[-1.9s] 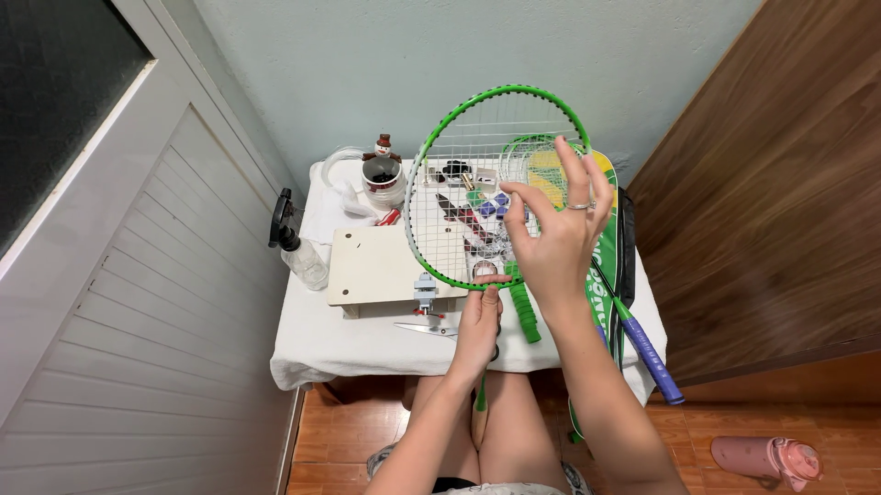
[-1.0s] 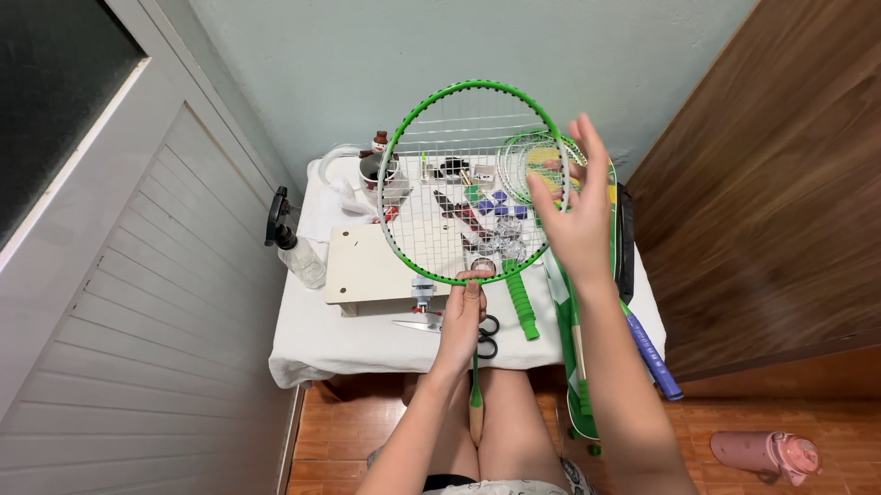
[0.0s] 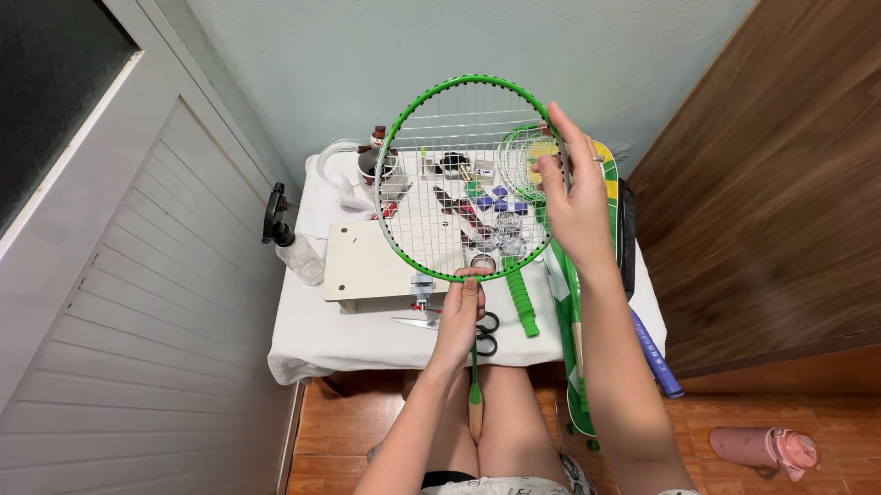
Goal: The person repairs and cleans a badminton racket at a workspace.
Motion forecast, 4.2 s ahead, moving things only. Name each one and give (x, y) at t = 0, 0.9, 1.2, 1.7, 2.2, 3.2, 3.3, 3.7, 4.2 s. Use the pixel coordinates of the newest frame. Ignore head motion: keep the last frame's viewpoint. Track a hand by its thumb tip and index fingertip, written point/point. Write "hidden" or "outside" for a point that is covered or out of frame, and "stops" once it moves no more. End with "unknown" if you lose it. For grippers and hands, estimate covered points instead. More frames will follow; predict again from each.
green and white badminton racket with bare wooden handle: (472, 195) (479, 197) (477, 195) (477, 185) (474, 185) (482, 186) (480, 186) (486, 182) (489, 182)
left hand: (471, 276)/(491, 274) (477, 278)/(495, 277) (474, 276)/(493, 276) (476, 264)/(494, 262) (474, 264)/(493, 263) (481, 266)/(499, 264) (480, 266)/(498, 264) (483, 264)/(497, 263) (486, 266)/(497, 256)
right hand: (537, 160)/(554, 105) (535, 151)/(561, 112) (539, 151)/(561, 112) (506, 207)/(500, 199) (516, 201)/(510, 193) (521, 184)/(514, 175) (522, 183)/(516, 176) (485, 204)/(477, 194) (469, 206)/(462, 200)

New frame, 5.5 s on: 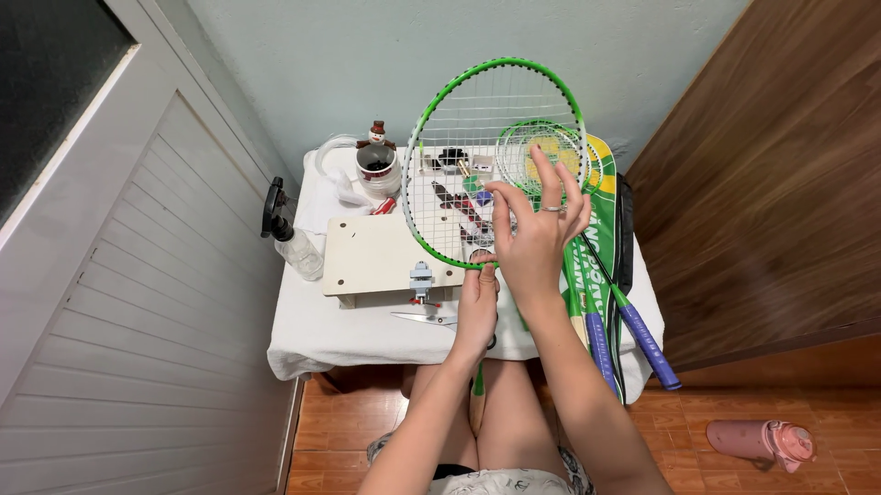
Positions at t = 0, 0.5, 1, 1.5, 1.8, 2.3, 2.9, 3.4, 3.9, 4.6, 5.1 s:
green and white badminton racket with bare wooden handle: (493, 179) (484, 179) (481, 181) (477, 180) (474, 179) (482, 179) (483, 178) (476, 178) stops
right hand: (496, 202)/(489, 194) (505, 201)/(498, 192) (519, 196)/(513, 189) (529, 192)/(521, 186) (511, 202)/(505, 193) (459, 215)/(452, 207) (452, 216)/(445, 207) (483, 211)/(477, 203) (483, 215)/(477, 205) (499, 209)/(493, 200) (504, 204)/(499, 191)

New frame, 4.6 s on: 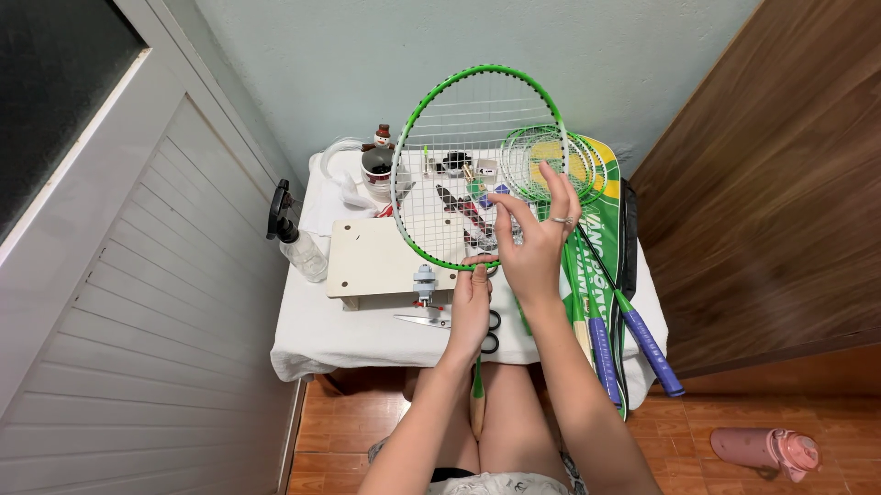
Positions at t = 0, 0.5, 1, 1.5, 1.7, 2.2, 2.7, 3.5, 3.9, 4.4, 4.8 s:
green and white badminton racket with bare wooden handle: (480, 184) (475, 182) (467, 180) (471, 170) (480, 158) (483, 160) (492, 163) (489, 162) (484, 163) stops
right hand: (501, 212)/(494, 203) (506, 208)/(501, 194) (520, 204)/(515, 192) (539, 187)/(533, 179) (541, 179)/(536, 165) (542, 174)/(535, 160) (471, 207)/(466, 196) (482, 202)/(476, 193) (489, 207)/(482, 197) (498, 204)/(489, 193) (511, 204)/(504, 191)

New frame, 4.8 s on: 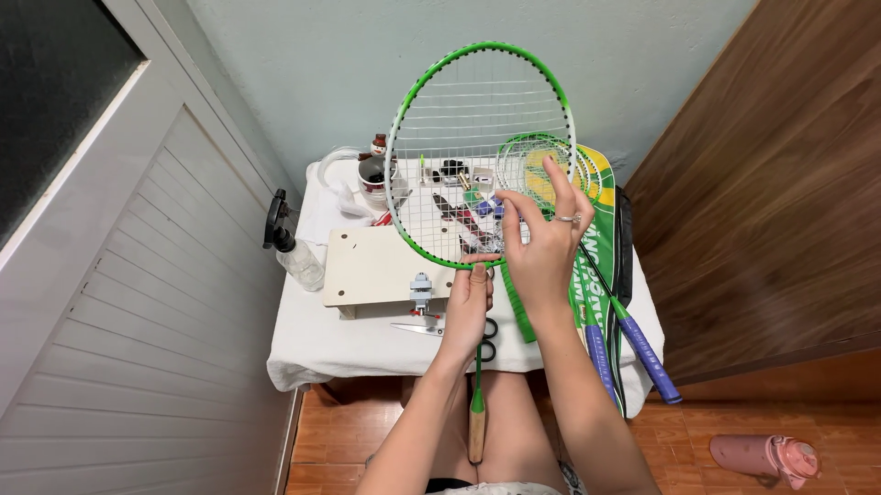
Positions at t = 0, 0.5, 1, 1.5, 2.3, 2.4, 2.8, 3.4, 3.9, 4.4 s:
right hand: (507, 210)/(501, 198) (528, 205)/(521, 195) (546, 199)/(538, 192) (480, 224)/(475, 213) (479, 224)/(472, 215) (488, 225)/(480, 217) (502, 223)/(495, 211) (513, 217)/(505, 206) (519, 214)/(513, 205) (533, 214)/(528, 207)

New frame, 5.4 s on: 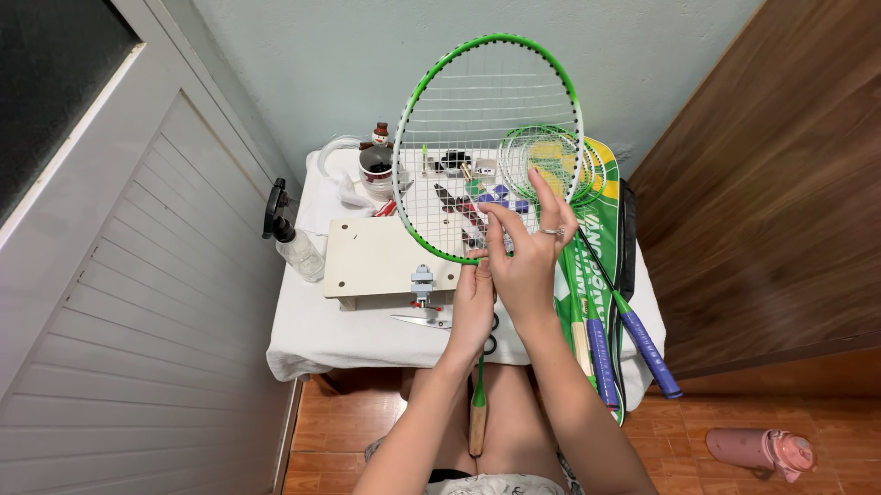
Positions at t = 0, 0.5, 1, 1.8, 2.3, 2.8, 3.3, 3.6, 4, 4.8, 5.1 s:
green and white badminton racket with bare wooden handle: (486, 168) (479, 167) (467, 166) (479, 166) (477, 165) (470, 165) (466, 164) (467, 163) (481, 163) (472, 164) (470, 163)
left hand: (485, 259)/(500, 257) (479, 258)/(497, 255) (468, 254)/(488, 254) (478, 254)/(493, 252) (478, 255)/(494, 255) (471, 251)/(490, 250) (468, 252)/(487, 251) (471, 251)/(489, 247) (486, 258)/(492, 247) (474, 252)/(493, 249) (472, 252)/(491, 250)
right hand: (492, 224)/(485, 214) (504, 216)/(499, 208) (524, 209)/(518, 201) (482, 228)/(474, 215) (495, 225)/(491, 213) (504, 220)/(500, 210) (527, 212)/(521, 205) (516, 222)/(511, 211) (478, 235)/(472, 223) (509, 227)/(504, 216) (516, 226)/(510, 215)

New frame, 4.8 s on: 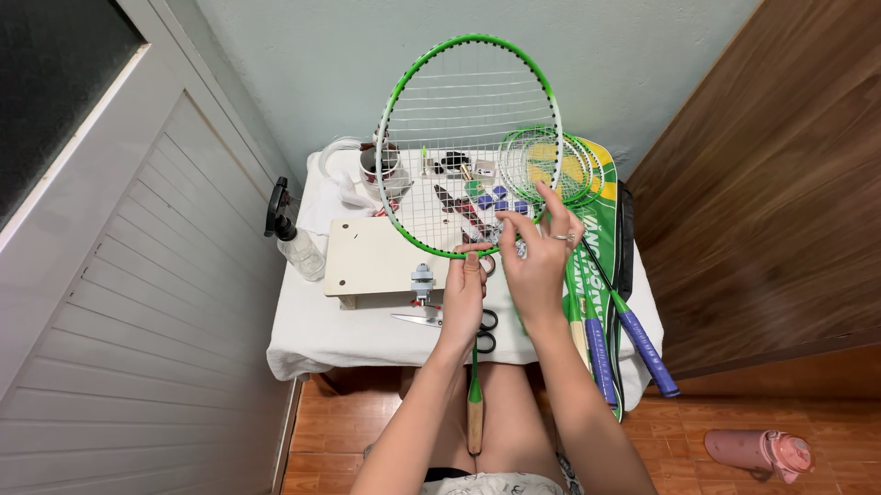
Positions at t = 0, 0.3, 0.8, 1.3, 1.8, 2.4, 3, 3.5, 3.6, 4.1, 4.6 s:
green and white badminton racket with bare wooden handle: (469, 165) (467, 164) (461, 159) (463, 120) (480, 133) (477, 137) (466, 144) (467, 143) (468, 143) (472, 147) (480, 149)
left hand: (472, 252)/(490, 249) (469, 252)/(488, 249) (461, 247)/(483, 245) (466, 214)/(487, 209) (482, 233)/(489, 221) (476, 235)/(489, 226) (467, 234)/(487, 232) (467, 234)/(489, 234) (467, 236)/(487, 236) (472, 241)/(488, 238) (486, 247)/(489, 228)
right hand: (505, 226)/(501, 216) (513, 226)/(507, 214) (537, 220)/(532, 214) (509, 260)/(522, 226) (476, 218)/(466, 202) (479, 217)/(472, 204) (509, 214)/(504, 203) (513, 218)/(506, 207) (523, 215)/(517, 205) (494, 229)/(487, 218) (466, 229)/(455, 216)

